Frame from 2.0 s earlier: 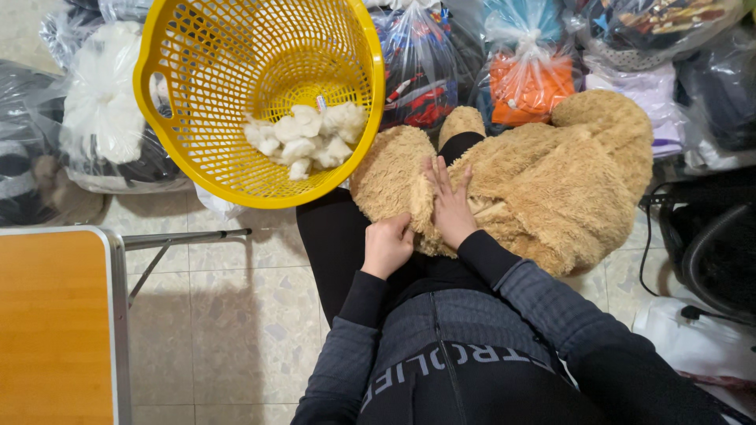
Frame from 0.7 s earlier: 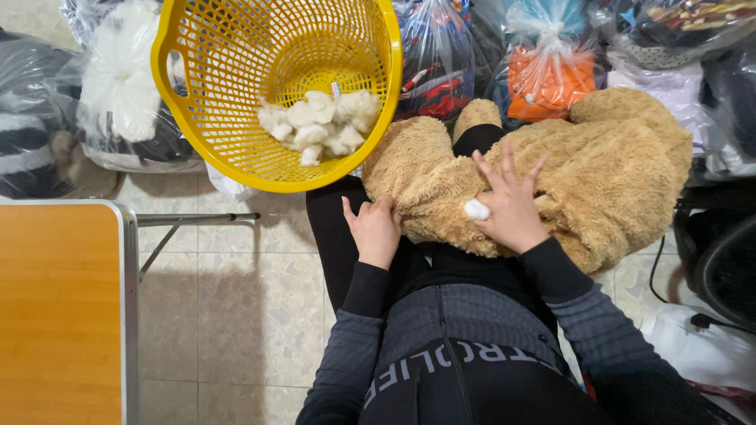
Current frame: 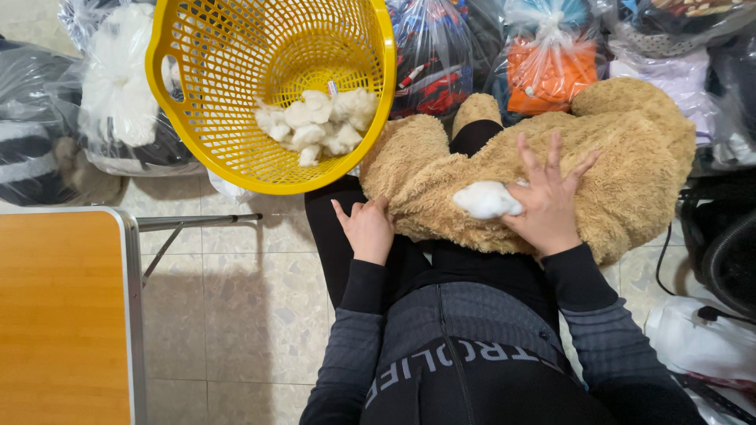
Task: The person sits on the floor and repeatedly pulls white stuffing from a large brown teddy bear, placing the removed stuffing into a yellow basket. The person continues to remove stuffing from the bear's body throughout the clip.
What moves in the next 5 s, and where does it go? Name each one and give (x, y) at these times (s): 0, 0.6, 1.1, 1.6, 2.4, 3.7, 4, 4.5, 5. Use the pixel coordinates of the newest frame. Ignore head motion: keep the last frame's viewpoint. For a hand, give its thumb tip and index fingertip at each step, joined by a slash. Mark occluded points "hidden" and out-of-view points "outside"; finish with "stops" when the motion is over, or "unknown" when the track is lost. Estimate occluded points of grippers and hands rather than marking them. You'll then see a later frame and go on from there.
white stuffing clump: (486, 199) (485, 195) (493, 199) (505, 215) (475, 210) (394, 182) (293, 126) (308, 135) (308, 135)
left hand: (387, 214)/(385, 209) (451, 208)/(453, 168) (471, 210)/(468, 200) (468, 236)/(480, 225) (442, 212)/(436, 201) (356, 199)/(356, 170) (307, 147)/(258, 132) (425, 194)/(419, 171) (458, 241)/(458, 203)
right hand: (499, 208)/(506, 199) (489, 224)/(499, 175) (516, 213)/(495, 180) (504, 234)/(493, 191) (477, 229)/(483, 187) (445, 223)/(445, 191) (453, 222)/(454, 196) (460, 219)/(454, 191) (468, 220)/(454, 192)

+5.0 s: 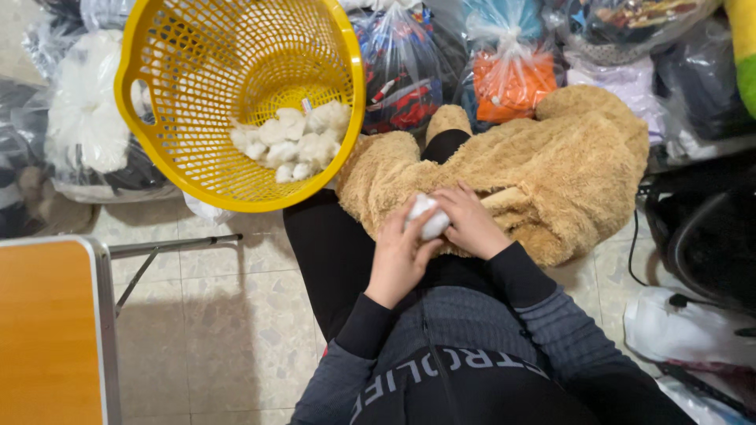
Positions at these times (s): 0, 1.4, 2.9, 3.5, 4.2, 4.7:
white stuffing clump: (428, 217) (416, 209) (295, 114) stops
white stuffing clump: hidden hidden (465, 189) (459, 205) (455, 215) (493, 177)
left hand: (434, 246)/(431, 209) (396, 220)/(398, 209) (399, 214)/(389, 217) (406, 227)/(402, 230) (408, 221)/(402, 224) (403, 224)/(394, 224)
right hand: (444, 226)/(430, 199) (433, 221)/(430, 188) (489, 193)/(481, 184) (451, 221)/(463, 203) (454, 225)/(453, 214) (505, 203)/(507, 177)

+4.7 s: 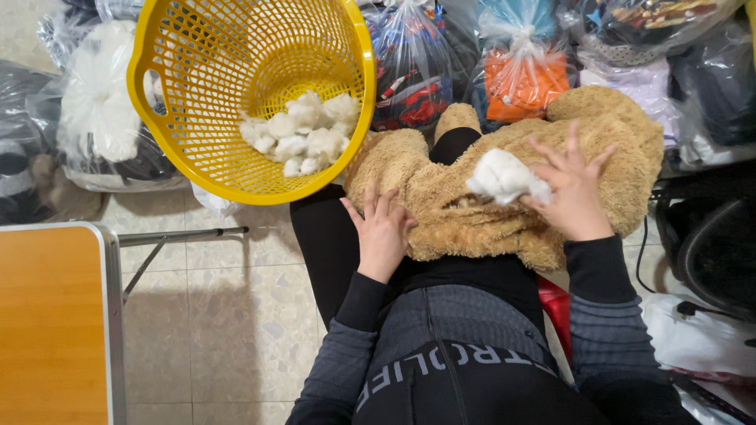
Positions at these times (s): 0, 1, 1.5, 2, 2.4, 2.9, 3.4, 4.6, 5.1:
white stuffing clump: (506, 177) (367, 162) (301, 131) (301, 131) (301, 131) (301, 131) (301, 131) hidden hidden
white stuffing clump: hidden hidden hidden hidden hidden hidden hidden (472, 197) (467, 215)
left hand: (413, 221)/(403, 221) (389, 179)/(355, 150) (416, 204)/(403, 183) (415, 203)/(415, 207) (438, 225)/(435, 226) (433, 216)/(430, 216) (414, 210)/(413, 210) (457, 237)/(451, 229) (452, 253)/(445, 247)
right hand: (518, 203)/(520, 177) (476, 190)/(469, 173) (462, 206)/(460, 201) (453, 210)/(454, 209) (460, 222)/(463, 224) (459, 216)/(462, 219) (456, 228)/(463, 226) (489, 192)/(496, 192) (459, 224)/(480, 213)

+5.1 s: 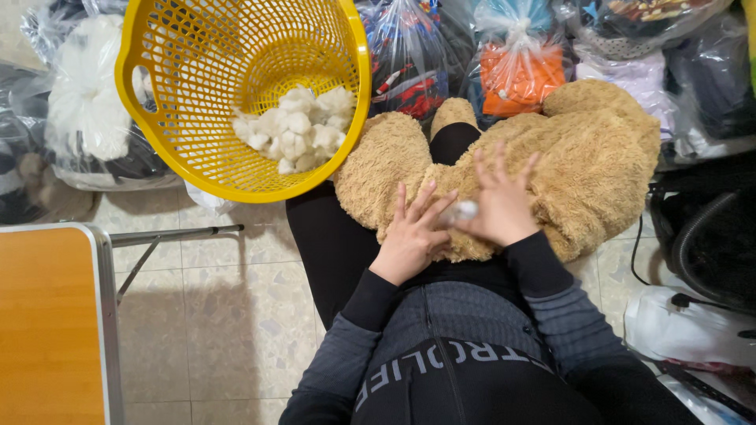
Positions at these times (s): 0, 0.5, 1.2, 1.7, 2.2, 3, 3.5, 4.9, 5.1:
white stuffing clump: (463, 211) (472, 202) (493, 185) (485, 204) (483, 197) (481, 183) (449, 191) (301, 151) (301, 151)
left hand: (449, 250)/(441, 244) (437, 239)/(433, 237) (459, 220)/(449, 213) (452, 218)/(445, 213) (449, 186)/(450, 189) (418, 199)/(399, 168) (448, 215)/(428, 168) (409, 193)/(405, 182) (420, 201)/(410, 182)
right hand: (454, 221)/(476, 209) (485, 195)/(478, 194) (516, 183)/(509, 173) (487, 211)/(493, 202) (488, 214)/(495, 192) (484, 190)/(486, 173) (461, 198)/(458, 170) (481, 192)/(483, 188) (473, 212)/(470, 197)

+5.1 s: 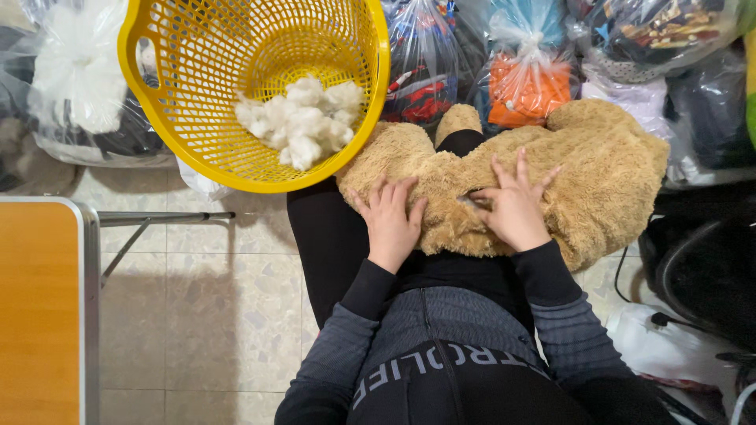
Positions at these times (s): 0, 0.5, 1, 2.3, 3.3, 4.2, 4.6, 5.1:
white stuffing clump: hidden hidden hidden hidden (464, 196) (479, 185) (480, 184) (474, 188)
left hand: (423, 201)/(414, 181) (433, 207)/(434, 194) (433, 209)/(436, 196) (423, 204)/(426, 196) (404, 207)/(412, 195) (414, 210)/(408, 208) (447, 232)/(442, 227) (443, 246)/(433, 239)
right hand: (473, 216)/(471, 201) (464, 238)/(462, 226) (464, 227)/(464, 223) (449, 210)/(453, 218) (474, 197)/(472, 206) (509, 192)/(497, 185) (506, 188)/(496, 182) (499, 186)/(496, 174)

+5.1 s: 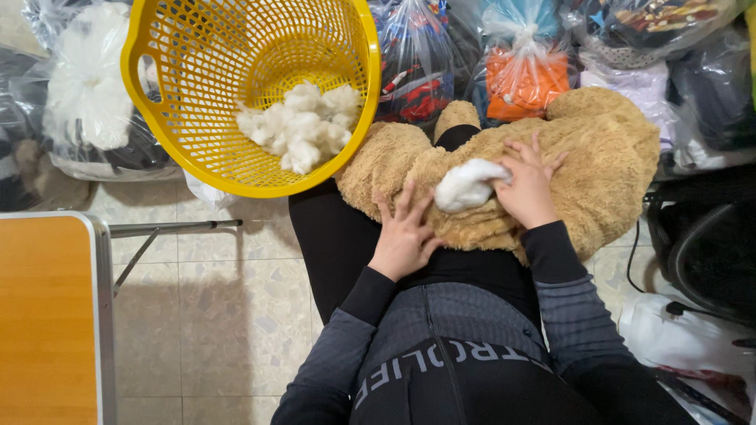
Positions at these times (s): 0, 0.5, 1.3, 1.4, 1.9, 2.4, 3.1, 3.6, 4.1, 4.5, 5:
white stuffing clump: (468, 184) (478, 187) (464, 198) (457, 201) (418, 182) (405, 191) (306, 110) (340, 73) stops
small white stuffing tuft: hidden hidden hidden hidden hidden hidden (443, 185) (451, 194) (308, 160) (268, 97) (268, 97)
left hand: (440, 244)/(430, 237) (448, 204)/(462, 162) (436, 209)/(436, 204) (437, 212)/(429, 205) (405, 193)/(391, 175) (400, 199)/(387, 183) (330, 173)/(292, 162) (453, 212)/(439, 178) (352, 177)/(317, 165) (423, 201)/(419, 197) (433, 218)/(432, 215)
right hand: (495, 181)/(491, 169) (474, 212)/(491, 159) (491, 196)/(485, 177) (482, 195)/(479, 176) (450, 197)/(454, 161) (464, 197)/(454, 155) (461, 188)/(456, 183) (449, 209)/(456, 167) (469, 196)/(473, 189) (453, 214)/(451, 196) (452, 200)/(448, 195)

